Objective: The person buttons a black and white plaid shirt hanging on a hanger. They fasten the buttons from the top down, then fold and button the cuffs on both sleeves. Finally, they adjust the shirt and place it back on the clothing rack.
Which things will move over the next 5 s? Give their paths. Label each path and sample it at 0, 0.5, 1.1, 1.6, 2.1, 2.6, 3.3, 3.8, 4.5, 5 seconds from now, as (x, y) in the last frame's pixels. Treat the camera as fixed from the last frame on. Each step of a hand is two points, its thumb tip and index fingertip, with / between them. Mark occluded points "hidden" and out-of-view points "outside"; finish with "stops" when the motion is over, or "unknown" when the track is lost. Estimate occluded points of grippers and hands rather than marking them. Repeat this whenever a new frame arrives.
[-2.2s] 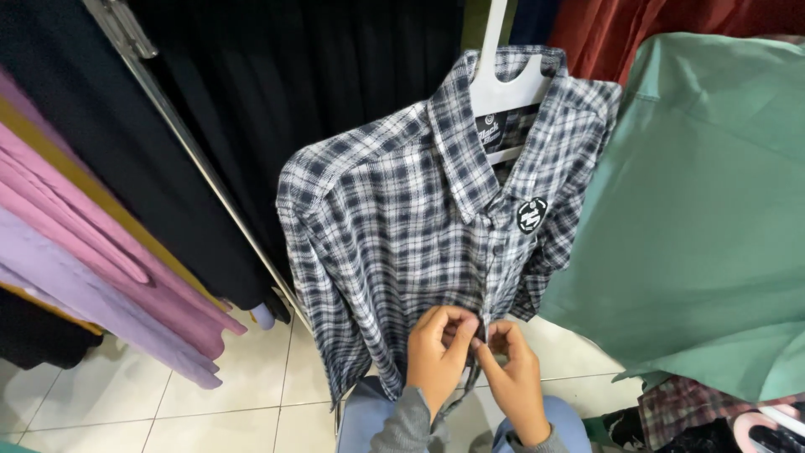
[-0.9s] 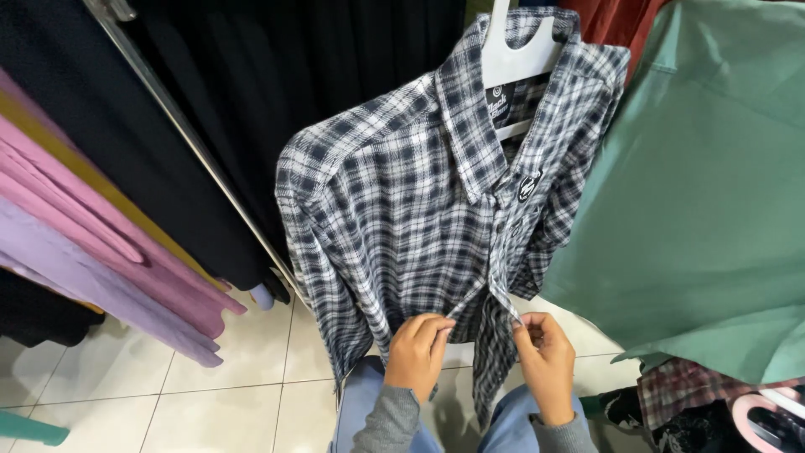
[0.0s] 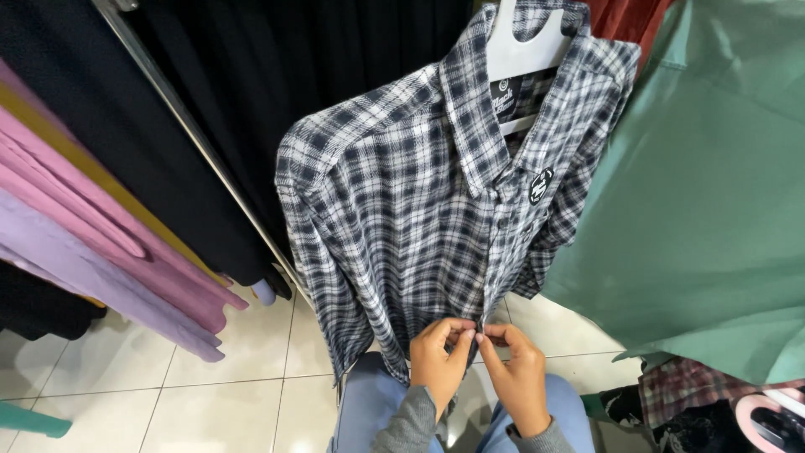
left hand: (469, 336)/(470, 330) (477, 337)/(472, 334) (469, 334)/(465, 337) (471, 335)/(466, 335) (475, 326)/(464, 316) (463, 344)/(462, 333) (421, 319)/(433, 314) (486, 357)/(490, 345) (491, 370)/(519, 337) (489, 368)/(496, 348)
right hand: (482, 341)/(486, 332) (480, 345)/(489, 339) (480, 345)/(486, 342) (486, 343)/(481, 344) (491, 347)/(492, 327) (544, 336)/(537, 318) (554, 332)/(552, 340) (512, 354)/(510, 347) (508, 379)/(506, 366) (507, 372)/(504, 359)

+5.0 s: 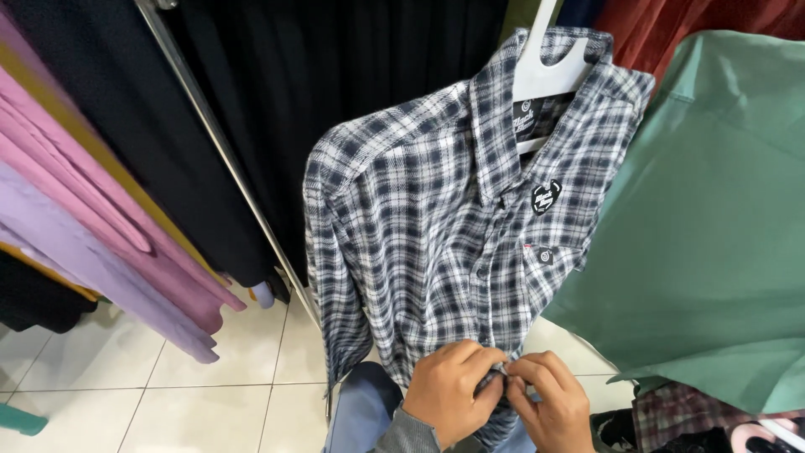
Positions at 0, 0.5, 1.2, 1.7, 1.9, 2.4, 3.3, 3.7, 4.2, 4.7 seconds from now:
left hand: (495, 378)/(503, 358) (461, 353)/(458, 350) (428, 348)/(436, 341) (478, 366)/(488, 359) (489, 378)/(503, 368) (480, 383)/(487, 335) (481, 383)/(496, 372) (447, 357)/(455, 330) (396, 334)/(402, 325) (421, 344)/(408, 346)
right hand: (511, 384)/(509, 370) (553, 358)/(555, 348) (570, 353)/(578, 346) (558, 357)/(550, 352) (513, 379)/(508, 370) (502, 396)/(506, 381) (504, 397)/(498, 384) (537, 368)/(537, 355) (559, 362)/(565, 361) (643, 364)/(604, 355)

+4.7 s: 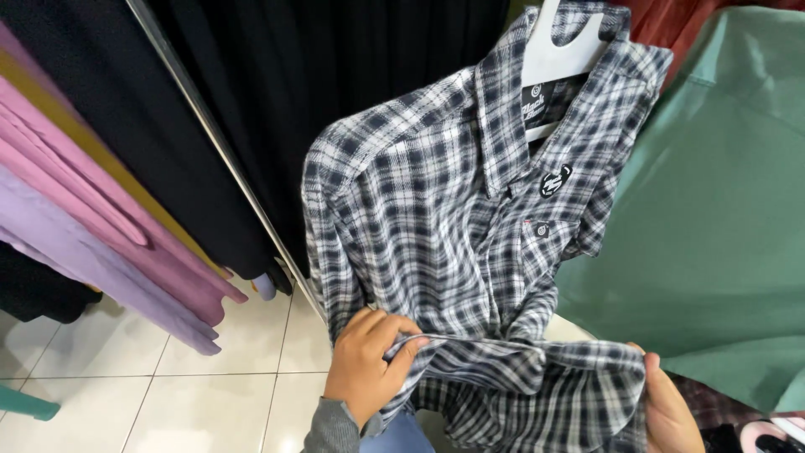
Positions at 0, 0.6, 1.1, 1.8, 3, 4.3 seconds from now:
left hand: (426, 339)/(412, 341) (508, 393)/(525, 389) (499, 378)/(500, 365) (515, 387)/(510, 377) (514, 393)/(506, 386) (510, 393)/(520, 391)
right hand: (652, 359)/(612, 349) (536, 381)/(531, 369) (523, 390)/(516, 377) (528, 396)/(537, 381) (528, 386)/(528, 383) (536, 400)/(522, 374)

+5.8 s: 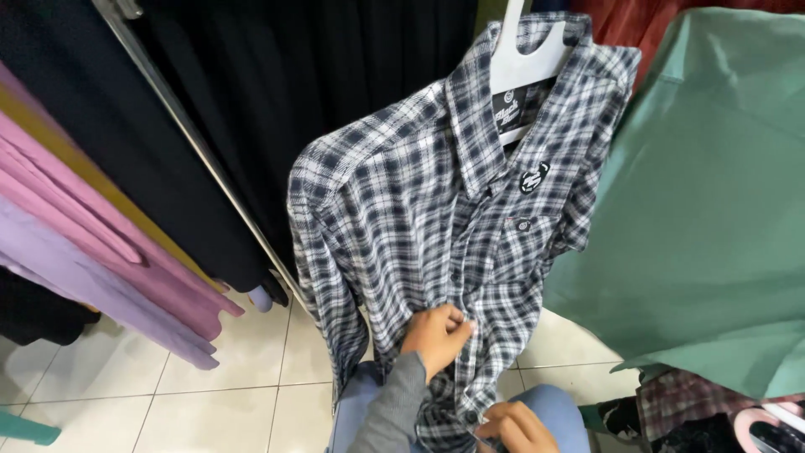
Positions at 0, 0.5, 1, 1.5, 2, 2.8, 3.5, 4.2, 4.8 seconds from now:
left hand: (471, 326)/(460, 328) (457, 299)/(447, 304) (448, 346)/(446, 346) (483, 221)/(454, 203) (500, 222)/(477, 224) (457, 227)/(457, 224) (474, 237)/(453, 239) (493, 266)/(486, 260) (489, 274)/(486, 264)
right hand: (475, 430)/(483, 437) (466, 435)/(471, 426) (503, 299)/(511, 270) (515, 169)/(539, 150) (519, 176)/(539, 168) (547, 212)/(521, 203) (578, 223)/(571, 221) (505, 237)/(514, 225) (503, 238)/(511, 225)

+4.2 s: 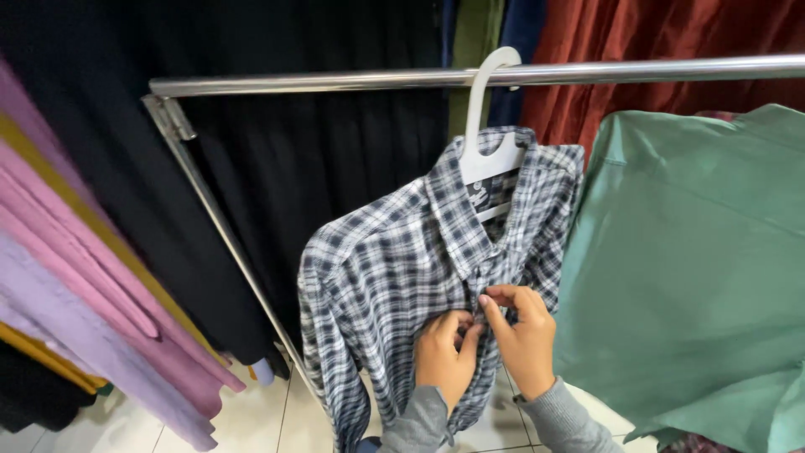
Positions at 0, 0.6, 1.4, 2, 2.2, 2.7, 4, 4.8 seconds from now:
left hand: (477, 331)/(471, 326) (475, 338)/(471, 330) (480, 340)/(478, 336) (473, 337)/(471, 336) (472, 359)/(471, 354) (485, 398)/(475, 393) (468, 409)/(468, 412) (482, 423)/(476, 424)
right hand: (485, 304)/(491, 294) (483, 305)/(489, 293) (489, 262)/(493, 255) (489, 363)/(490, 358) (497, 366)/(493, 361) (488, 379)/(493, 364) (484, 411)/(485, 397) (502, 398)/(511, 386)

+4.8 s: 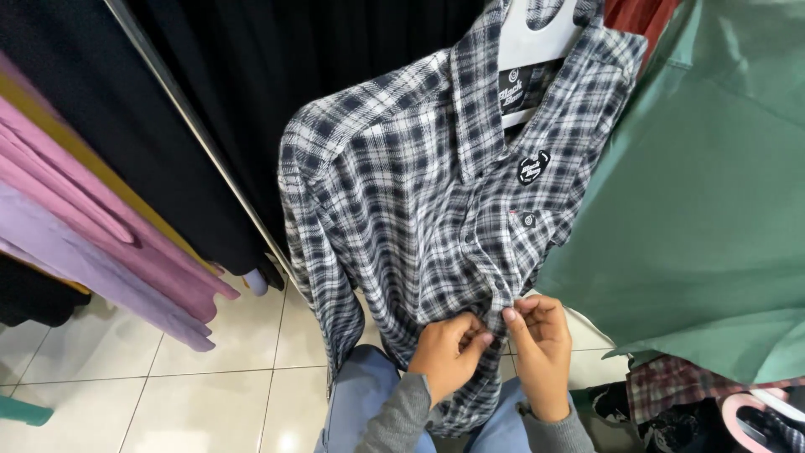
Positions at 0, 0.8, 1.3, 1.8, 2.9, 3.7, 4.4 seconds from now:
left hand: (486, 339)/(479, 340) (491, 342)/(482, 330) (488, 333)/(483, 337) (483, 338)/(485, 339) (472, 333)/(468, 334) (352, 294)/(293, 291) (361, 299)/(375, 287)
right hand: (510, 316)/(520, 305) (516, 322)/(522, 311) (498, 335)/(501, 326) (500, 339)/(496, 328) (479, 355)/(486, 342) (487, 340)/(488, 333) (445, 387)/(451, 342)

